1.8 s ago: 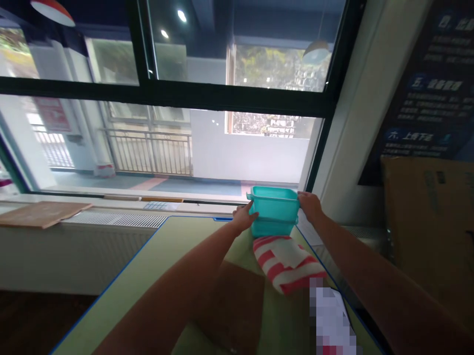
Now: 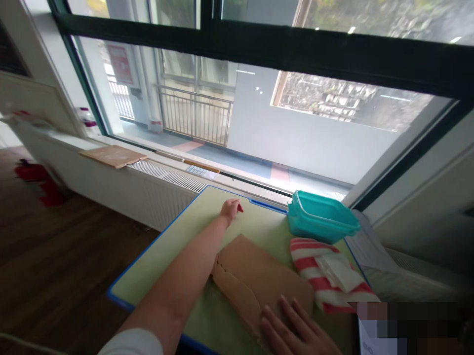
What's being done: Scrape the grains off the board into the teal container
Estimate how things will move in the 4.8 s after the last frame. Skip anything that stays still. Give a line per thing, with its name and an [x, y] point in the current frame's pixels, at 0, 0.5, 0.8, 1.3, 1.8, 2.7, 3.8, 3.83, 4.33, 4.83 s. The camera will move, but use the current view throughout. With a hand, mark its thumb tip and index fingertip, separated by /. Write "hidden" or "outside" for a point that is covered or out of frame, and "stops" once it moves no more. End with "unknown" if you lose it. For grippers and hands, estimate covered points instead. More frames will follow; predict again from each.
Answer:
brown cardboard board: [259, 286] [303, 229] [320, 208] [324, 211] stops
white paper tissue: [339, 272] [339, 272] [339, 272] [339, 272] [294, 261] [207, 240] [208, 265] [207, 267] [244, 316] [240, 309]
left hand: [239, 199]/[241, 207] [242, 201]/[240, 206] [242, 201]/[240, 207] [241, 201]/[240, 206] [213, 216]/[213, 217] [202, 240]/[207, 231] [202, 239]/[205, 243] [201, 240]/[204, 245] [249, 302]/[246, 270] [241, 301]/[241, 280]

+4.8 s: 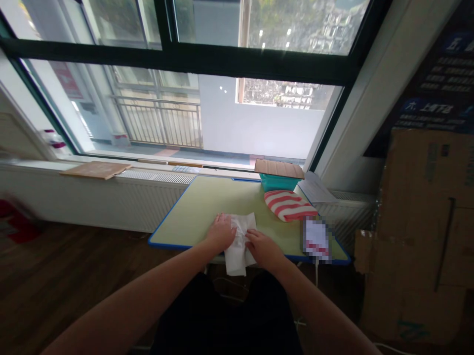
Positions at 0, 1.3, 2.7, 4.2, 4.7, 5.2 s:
white paper tissue: [238, 242] [238, 234] [240, 201] [238, 191] [236, 213] [231, 232]
left hand: [236, 228]/[234, 221] [215, 203]/[209, 199] [245, 208]/[242, 193] [241, 190]/[237, 185] [241, 214]/[235, 204] [235, 236]/[230, 220]
right hand: [247, 243]/[242, 236] [266, 228]/[261, 221] [242, 199]/[247, 194] [239, 190]/[242, 185] [238, 214]/[241, 204] [231, 235]/[237, 221]

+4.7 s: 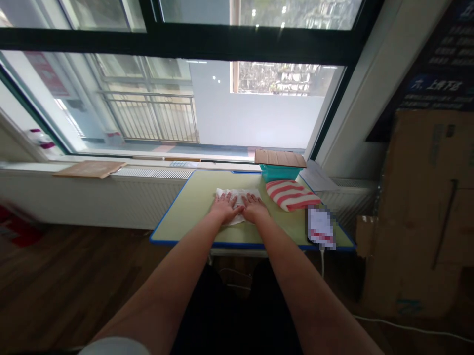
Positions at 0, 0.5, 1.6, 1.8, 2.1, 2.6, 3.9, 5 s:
white paper tissue: [238, 205] [235, 225] [215, 189] [214, 183] [214, 177] [212, 175] [202, 208] [200, 195]
left hand: [245, 206]/[237, 195] [239, 228]/[234, 212] [217, 188]/[214, 181] [216, 182]/[214, 177] [215, 176]/[213, 171] [215, 171]/[212, 168] [203, 212]/[199, 200] unknown
right hand: [241, 205]/[244, 195] [236, 226]/[241, 212] unknown

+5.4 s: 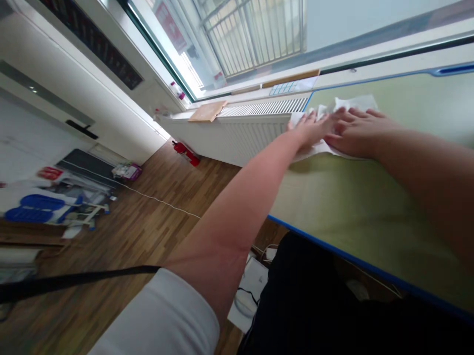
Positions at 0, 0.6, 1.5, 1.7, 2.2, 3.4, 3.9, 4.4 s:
white paper tissue: [330, 123] [342, 107] [349, 130] [356, 150] [402, 253] [453, 331] hidden hidden
left hand: [336, 109]/[325, 115] [348, 98]/[337, 93] [362, 118]/[342, 112] [372, 143]/[350, 128] [434, 270]/[393, 208] [432, 335]/[361, 234] unknown
right hand: [319, 136]/[327, 117] [332, 105]/[345, 94] [342, 130]/[353, 113] [352, 151]/[363, 133] [403, 275]/[416, 227] outside outside unknown

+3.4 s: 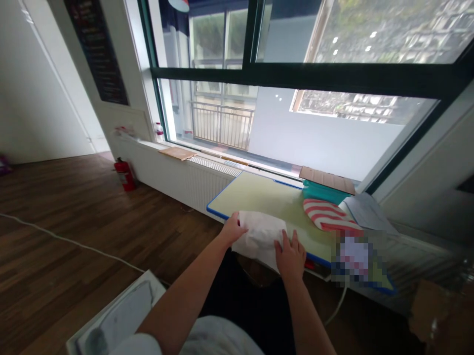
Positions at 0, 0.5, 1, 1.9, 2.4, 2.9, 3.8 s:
white paper tissue: [259, 237] [226, 240] [205, 278] [213, 270] [233, 266] [239, 264] [239, 251]
left hand: [252, 230]/[245, 213] [219, 241]/[225, 224] [210, 246]/[213, 233] [214, 243]/[215, 230] [224, 248]/[229, 247] [229, 238]/[234, 243] [238, 224]/[241, 235]
right hand: [279, 241]/[284, 230] [260, 254]/[266, 238] [218, 268]/[208, 258] [224, 263]/[223, 253] [245, 259]/[248, 251] [257, 238]/[257, 238] [244, 233]/[247, 229]

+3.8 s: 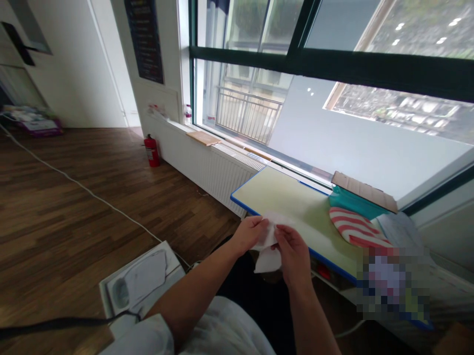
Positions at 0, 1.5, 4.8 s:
white paper tissue: [267, 247] [280, 258] hidden
red and white striped towel: [358, 231] [358, 231] [367, 208]
left hand: [269, 220]/[268, 231] [278, 249]/[278, 251] [323, 183]/[334, 194]
right hand: [276, 230]/[276, 227] [294, 250]/[287, 246] [455, 223]/outside

